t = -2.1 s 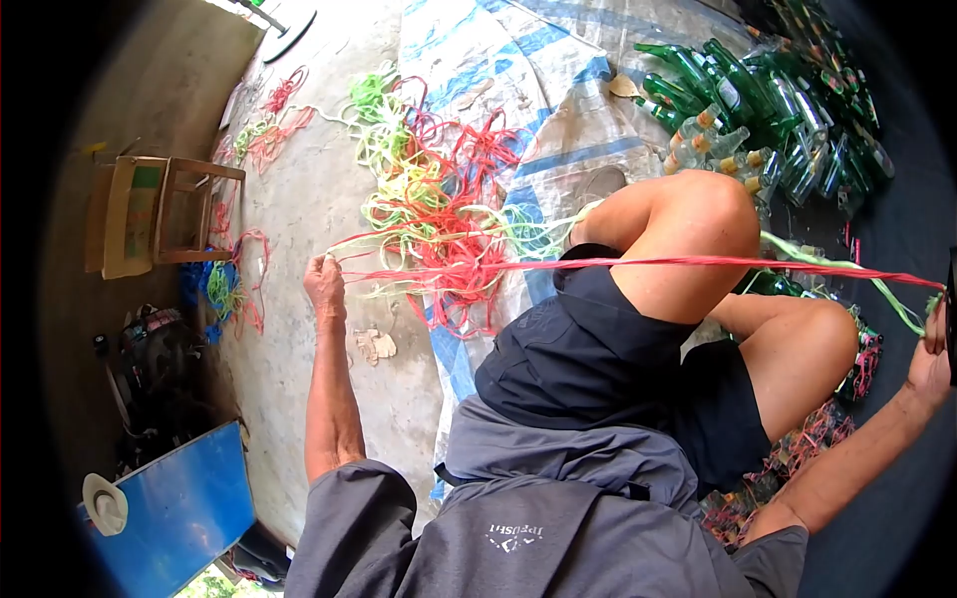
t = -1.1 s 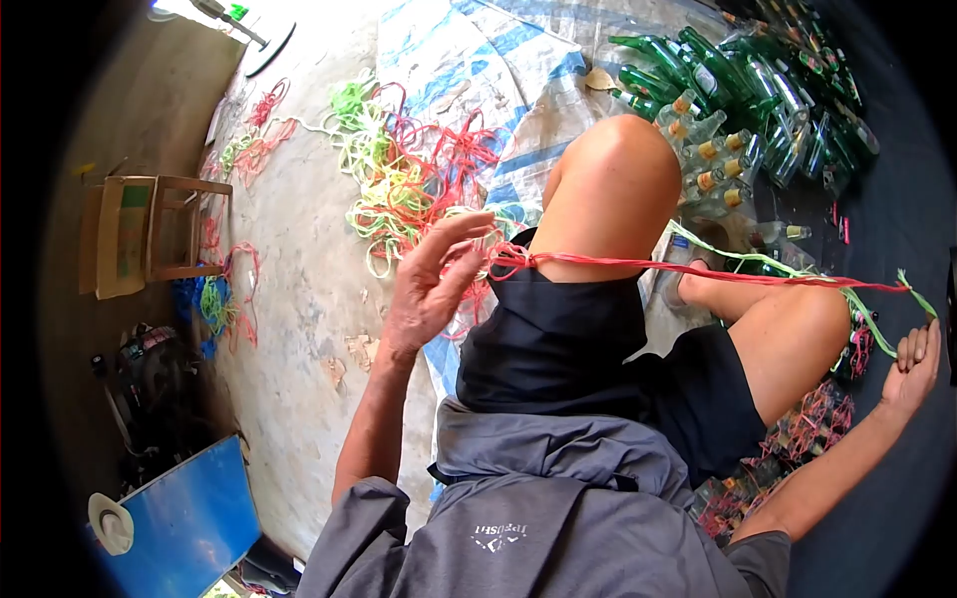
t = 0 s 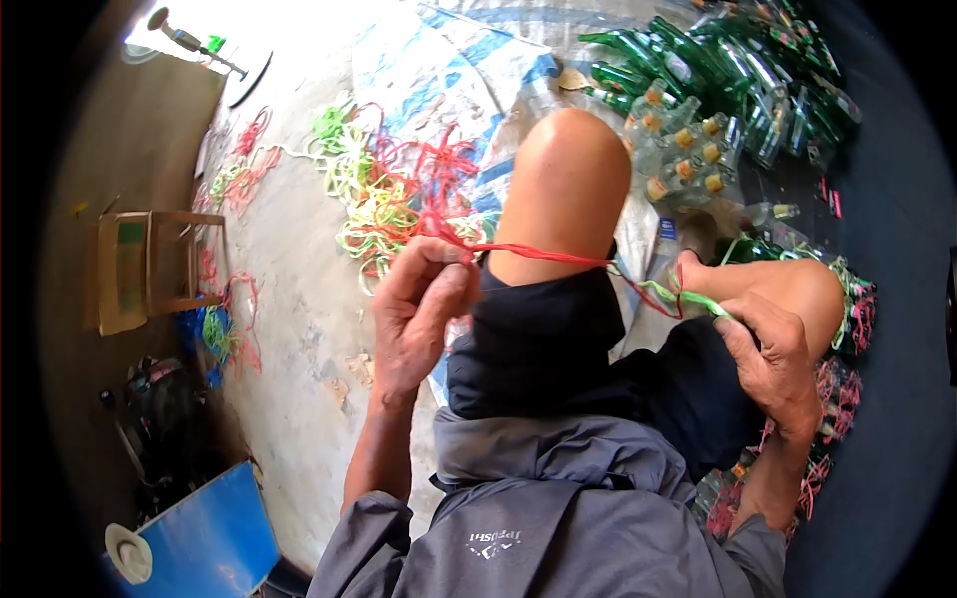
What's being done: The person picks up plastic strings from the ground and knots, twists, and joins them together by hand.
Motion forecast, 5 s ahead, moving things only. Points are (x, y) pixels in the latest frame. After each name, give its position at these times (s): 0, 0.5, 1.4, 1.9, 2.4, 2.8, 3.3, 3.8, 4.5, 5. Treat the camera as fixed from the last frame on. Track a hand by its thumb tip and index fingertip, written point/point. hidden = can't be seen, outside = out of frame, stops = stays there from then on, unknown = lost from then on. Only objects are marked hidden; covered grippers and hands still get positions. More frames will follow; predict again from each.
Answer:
red plastic string: (546, 256) (671, 276) (746, 274) (713, 293) (677, 282) (669, 287) (668, 291) (666, 299) (660, 302) (652, 312)
light green plastic string: (688, 298) (794, 341) (758, 385) (761, 373) stops
left hand: (456, 265)/(460, 266) (468, 240)/(487, 239) (625, 255)/(638, 246) (674, 274)/(678, 295) (660, 284)/(665, 283) (652, 285)/(655, 277) (651, 298)/(652, 290) (646, 306)/(649, 299) (633, 307)/(641, 297) (628, 321)/(638, 310)
right hand: (727, 323)/(726, 311) (898, 399)/(892, 371) (861, 432)/(864, 421) (721, 311)/(737, 272) (696, 306)/(695, 295) (685, 313)/(687, 302) (687, 303)/(690, 290) (681, 313)/(683, 310) (674, 313)/(676, 314) (663, 315)/(665, 313)

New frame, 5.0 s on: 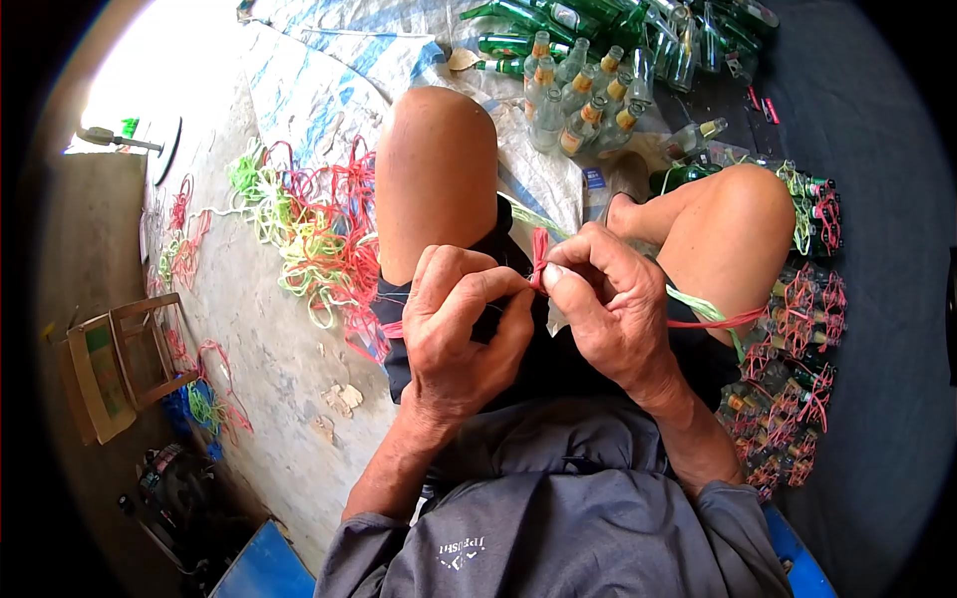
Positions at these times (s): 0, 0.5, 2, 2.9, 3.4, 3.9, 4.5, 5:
red plastic string: (538, 275) (534, 270) (533, 296) (542, 291) (593, 291) (628, 311) (702, 316) (724, 310)
left hand: (516, 292)/(516, 279) (517, 290)/(514, 277) (521, 326)/(522, 306) (513, 336)/(535, 312) (513, 319)/(526, 299) (493, 334)/(488, 325) (450, 296)/(427, 305) (443, 277)/(425, 289)
right hand: (555, 274)/(557, 272) (553, 277)/(556, 278) (551, 291)/(552, 294) (571, 271)/(557, 279) (668, 236)/(646, 241) (763, 261)/(756, 267) (864, 303)/(850, 319) (878, 304)/(863, 312)

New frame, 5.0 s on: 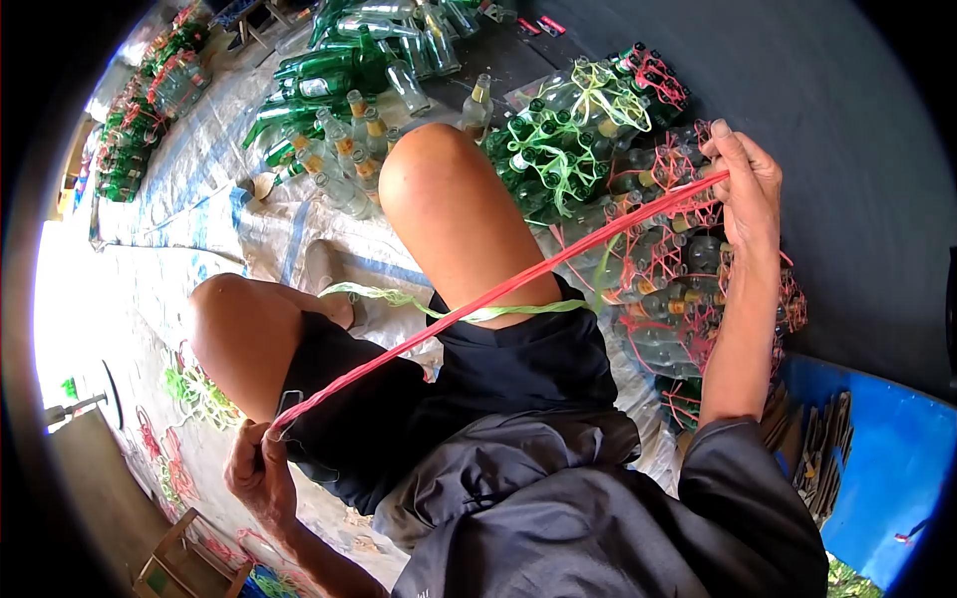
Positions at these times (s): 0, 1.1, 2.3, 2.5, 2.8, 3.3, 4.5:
red plastic string: (501, 290) (444, 440) (445, 423) (441, 422) (392, 442) stops
light green plastic string: (464, 315) (464, 315) (405, 293) (411, 287) (417, 308) (441, 260) (350, 222)
left hand: (271, 425)/(273, 435) (377, 474)/(361, 472) (360, 503)/(356, 496) (357, 506)/(346, 489) (335, 474)/(284, 429) (301, 271)/(298, 278) (120, 287)/(130, 284)
right hand: (716, 127)/(706, 150) (404, 472)/(400, 462) (417, 300)/(411, 299) (416, 293)/(412, 293) (418, 323)/(405, 316) (580, 248)/(567, 234) (705, 192)/(696, 179)

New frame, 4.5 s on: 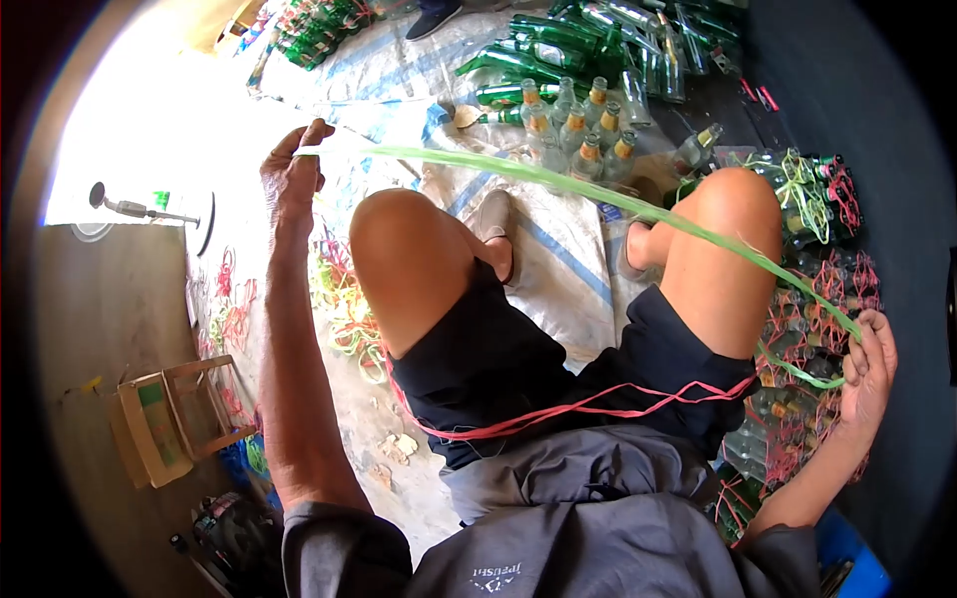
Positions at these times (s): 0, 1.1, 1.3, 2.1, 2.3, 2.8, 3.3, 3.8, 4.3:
red plastic string: (565, 408) (565, 408) (565, 408) (565, 408) (565, 408) (565, 408) (526, 391) (545, 360) (550, 341)
light green plastic string: (628, 203) (502, 256) (415, 221) (451, 211) (463, 212) (477, 220) (484, 224) (562, 210) (570, 202)
left hand: (320, 121)/(330, 126) (400, 165)/(398, 167) (394, 182)/(394, 178) (358, 271)/(362, 265) (371, 291)/(372, 288) (367, 321)/(370, 312) (356, 321)/(368, 323) (362, 327)/(369, 334) (362, 319)/(363, 309)
right hand: (866, 327)/(864, 313) (498, 281)/(496, 165) (396, 250)/(406, 186) (610, 140)/(592, 178) (648, 118)/(618, 144) (696, 106)/(675, 126) (720, 102)/(702, 124) (784, 109)/(765, 115) (780, 119)/(757, 125)

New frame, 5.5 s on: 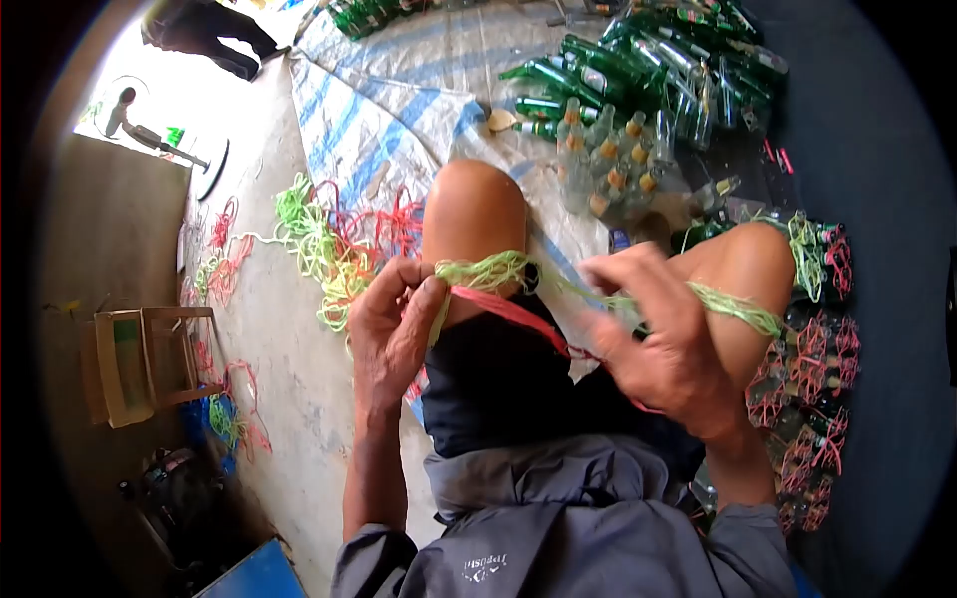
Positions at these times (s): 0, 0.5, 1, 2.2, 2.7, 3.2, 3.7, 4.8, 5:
red plastic string: (531, 321) (507, 302) (513, 298) (517, 403) (553, 379) (543, 432) (543, 449) (519, 331) (540, 308)
light green plastic string: (561, 281) (499, 279) (492, 280) (475, 284) (474, 302) (488, 297) (501, 280) (489, 308) (483, 306)
left hand: (437, 281)/(439, 287) (441, 285)/(448, 282) (431, 286)/(436, 283) (411, 292)/(421, 291) (431, 301)/(440, 299) (425, 312)/(433, 306) (439, 323)/(449, 314) (456, 335)/(465, 333) (447, 330)/(458, 329)
right hand: (595, 315)/(600, 266) (523, 319)/(525, 324) (540, 319)/(541, 325) (525, 396)/(533, 366) (484, 340)/(488, 329) (513, 299)/(505, 277) (513, 273)/(510, 274) (506, 346)/(514, 335) (527, 326)/(527, 331)

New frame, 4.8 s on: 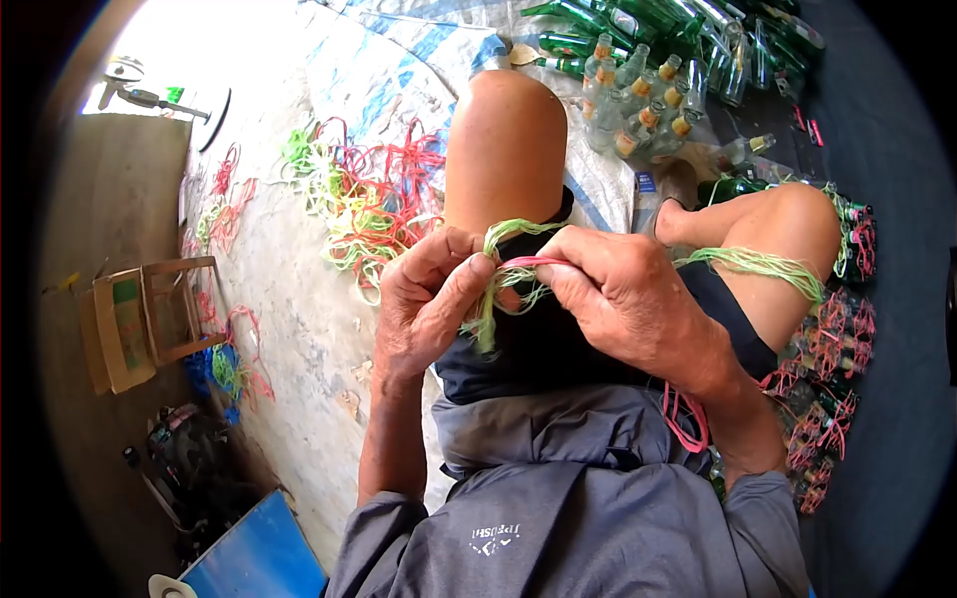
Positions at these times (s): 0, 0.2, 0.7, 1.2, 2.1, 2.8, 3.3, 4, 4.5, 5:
red plastic string: (550, 262) (576, 238) (611, 200) (656, 188) (679, 242) (721, 298) (712, 317) (539, 296) (524, 306) (569, 290)
light green plastic string: (523, 227) (516, 224) (514, 224) (514, 231) (518, 232) (512, 235) (520, 235) (526, 244) (517, 252) (514, 251)
left hand: (482, 258)/(493, 257) (472, 251)/(485, 251) (459, 246)/(474, 252) (454, 258)/(467, 261) (437, 257)/(451, 256) (434, 265)/(451, 258) (435, 271)/(452, 261) (441, 281)/(461, 273) (443, 294)/(453, 288) (437, 289)/(451, 283)
right hand: (545, 272)/(554, 259) (571, 250)/(569, 256) (649, 199)/(636, 217) (734, 185)/(709, 199) (843, 242)/(821, 242) (944, 354)/(937, 351) (891, 375)/(887, 363) (548, 313)/(559, 292) (539, 310)/(547, 319) (612, 271)/(599, 300)

